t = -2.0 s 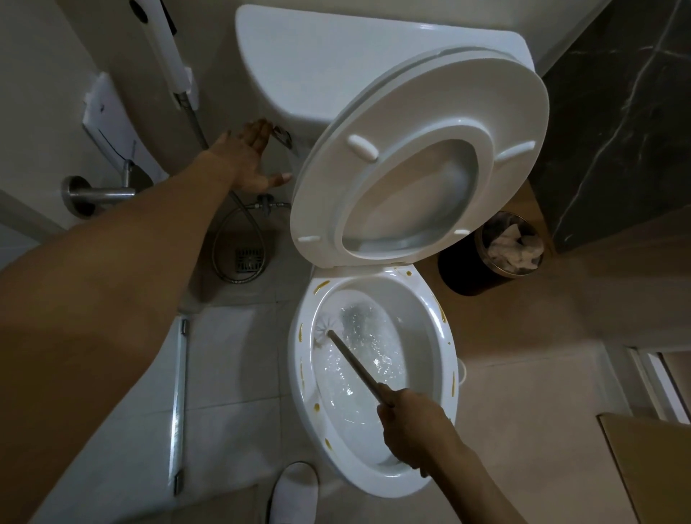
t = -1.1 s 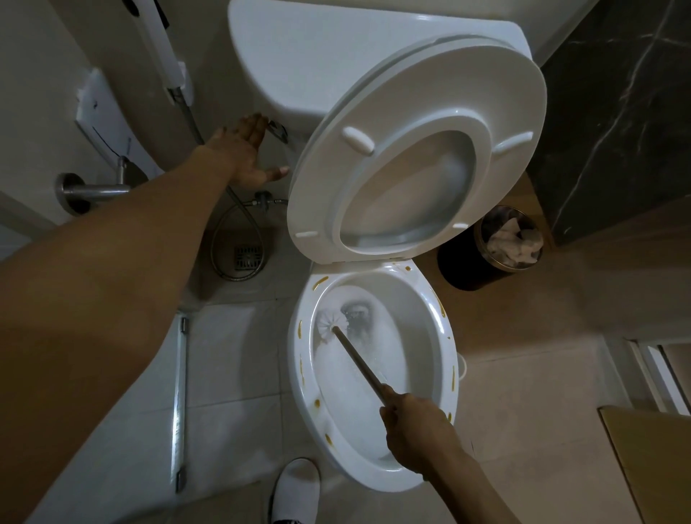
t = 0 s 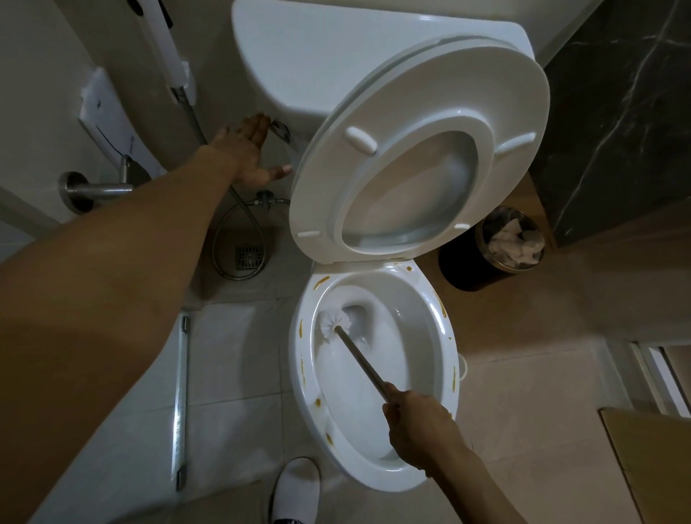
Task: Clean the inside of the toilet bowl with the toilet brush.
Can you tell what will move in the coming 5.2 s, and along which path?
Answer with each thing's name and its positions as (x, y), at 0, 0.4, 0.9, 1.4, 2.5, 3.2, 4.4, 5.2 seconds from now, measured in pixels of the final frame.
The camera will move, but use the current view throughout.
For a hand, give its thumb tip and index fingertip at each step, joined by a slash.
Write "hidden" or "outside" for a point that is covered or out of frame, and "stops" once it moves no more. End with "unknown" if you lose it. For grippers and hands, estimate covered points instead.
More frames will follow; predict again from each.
toilet brush with white bristles: (370, 373) (376, 368) (383, 372) (399, 386) (485, 401) (565, 384) (512, 368) (516, 370)
left hand: (288, 170)/(264, 118) (285, 165)/(262, 119) (255, 187)/(223, 139) (268, 155)/(227, 100) (564, 156)/(562, 95) (555, 174)/(562, 116) stops
right hand: (388, 393)/(387, 371) (393, 389)/(391, 372) (407, 394)/(405, 379) (440, 421)/(431, 391) (563, 454)/(544, 433) (632, 437)/(616, 411) (552, 352)/(559, 334) (559, 360)/(574, 338)

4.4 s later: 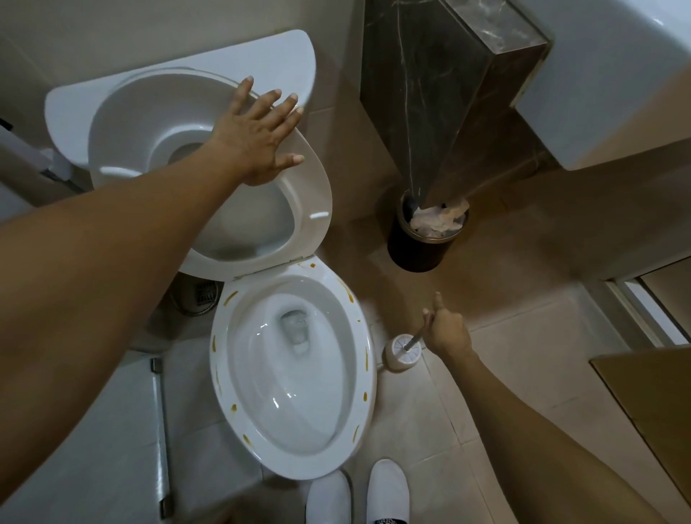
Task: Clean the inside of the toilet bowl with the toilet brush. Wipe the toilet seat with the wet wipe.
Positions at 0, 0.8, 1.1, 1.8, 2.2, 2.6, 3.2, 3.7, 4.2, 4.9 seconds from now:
left hand: (305, 152)/(302, 98) (306, 151)/(299, 99) (305, 130)/(294, 78) (19, 91)/outside outside outside unknown
right hand: (428, 310)/(440, 291) (423, 315)/(443, 290) (419, 260)/(431, 239) (244, 117)/(269, 55) (133, 123)/(158, 60) outside unknown

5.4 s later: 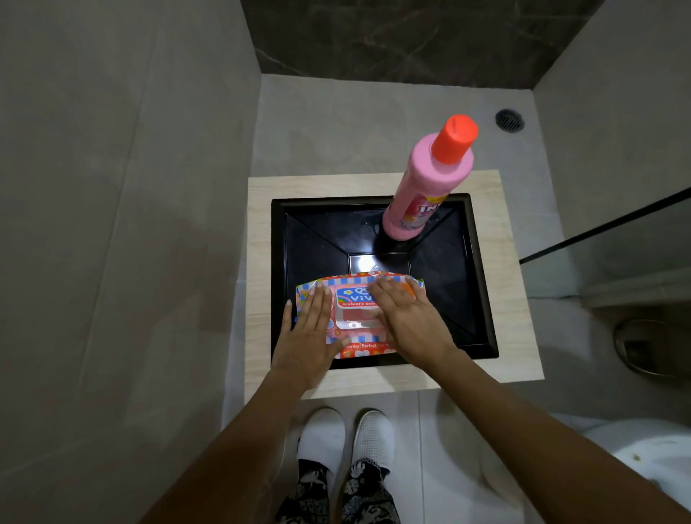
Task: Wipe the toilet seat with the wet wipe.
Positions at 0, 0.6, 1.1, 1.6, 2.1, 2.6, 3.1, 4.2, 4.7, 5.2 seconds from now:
white wet wipe: hidden hidden hidden (368, 309) (377, 302) (396, 287) (435, 237) (417, 292) (420, 296) (419, 298)
left hand: (351, 335)/(326, 288) (353, 327)/(337, 281) (356, 327)/(340, 282) (361, 323)/(340, 274) (363, 321)/(343, 271) (362, 320)/(342, 269) (362, 311)/(342, 259) (367, 346)/(349, 327) (379, 322)/(364, 304) (412, 286)/(406, 259)
right hand: (373, 309)/(373, 283) (385, 271)/(370, 234) (380, 318)/(380, 295) (378, 333)/(377, 313) (387, 305)/(390, 292) (432, 266)/(424, 259) (475, 216)/(470, 209) (440, 348)/(438, 334) (454, 344)/(444, 326) (427, 280)/(432, 285)

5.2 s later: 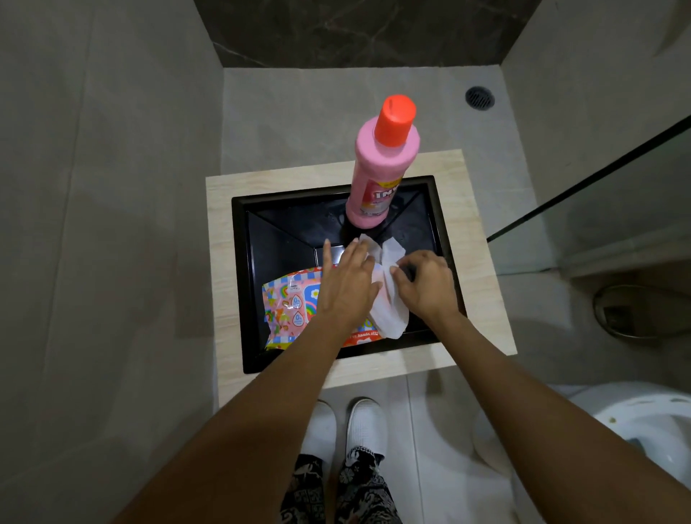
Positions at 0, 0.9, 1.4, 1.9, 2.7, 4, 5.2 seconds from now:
white wet wipe: (387, 285) (382, 291) (389, 291) (409, 307) (621, 499) (560, 522) (559, 523)
left hand: (378, 274)/(371, 248) (376, 279)/(367, 265) (372, 287)/(373, 279) (362, 302)/(384, 287) (590, 463)/(597, 474) (547, 494)/(555, 480) (547, 492)/(567, 473)
right hand: (393, 267)/(399, 272) (399, 288)/(402, 281) (400, 291)/(404, 261) (450, 310)/(435, 298) outside/(634, 523) outside/(558, 506) outside/(549, 506)

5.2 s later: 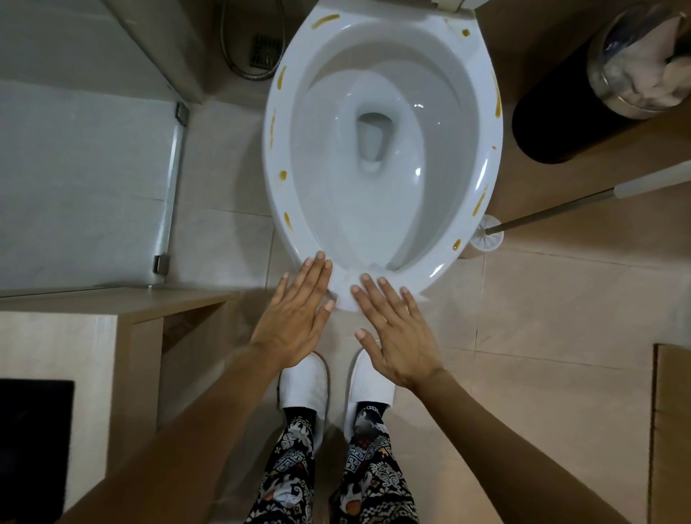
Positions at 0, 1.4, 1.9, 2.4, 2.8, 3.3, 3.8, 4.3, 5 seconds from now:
white wet wipe: (373, 288) (453, 239) (454, 241) (474, 200) (476, 206) (476, 201) (487, 155) (489, 137) (484, 79)
left hand: (328, 301)/(324, 260) (402, 295)/(411, 262) (402, 291)/(410, 258) (403, 290)/(410, 258) (402, 290)/(410, 260) (451, 258)/(458, 227) (444, 258)/(456, 225) stops
right hand: (360, 325)/(359, 287) (449, 265)/(451, 228) (442, 278)/(445, 238) (470, 229)/(471, 192) (473, 233)/(472, 196) (480, 230)/(470, 197) (490, 182)/(482, 153) (489, 163)/(485, 134) (475, 113)/(474, 82)

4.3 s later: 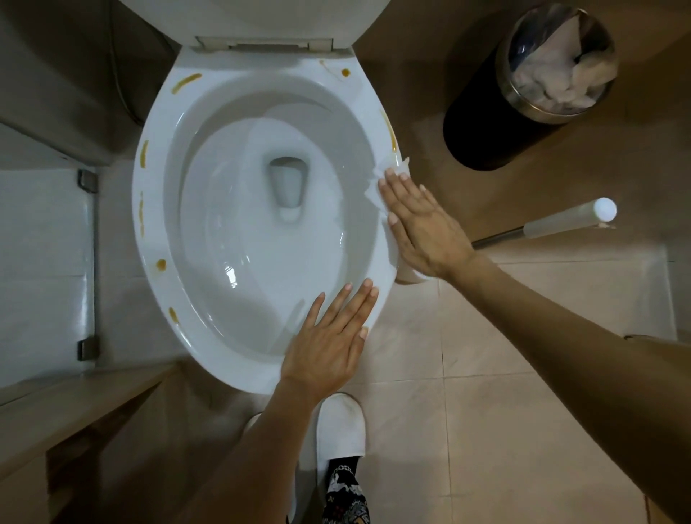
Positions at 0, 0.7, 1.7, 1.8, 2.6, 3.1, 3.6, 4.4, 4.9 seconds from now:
white wet wipe: (388, 184) (371, 122) (380, 157) (383, 189) (358, 107) (365, 117) (351, 72) (313, 80) (313, 68)
right hand: (391, 214)/(385, 180) (368, 160)/(363, 125) (377, 190)/(375, 156) (384, 223)/(379, 189) (365, 135)/(359, 103) (368, 152)/(361, 118) (343, 101)/(342, 69) (325, 110)/(316, 77) (317, 102)/(309, 66)

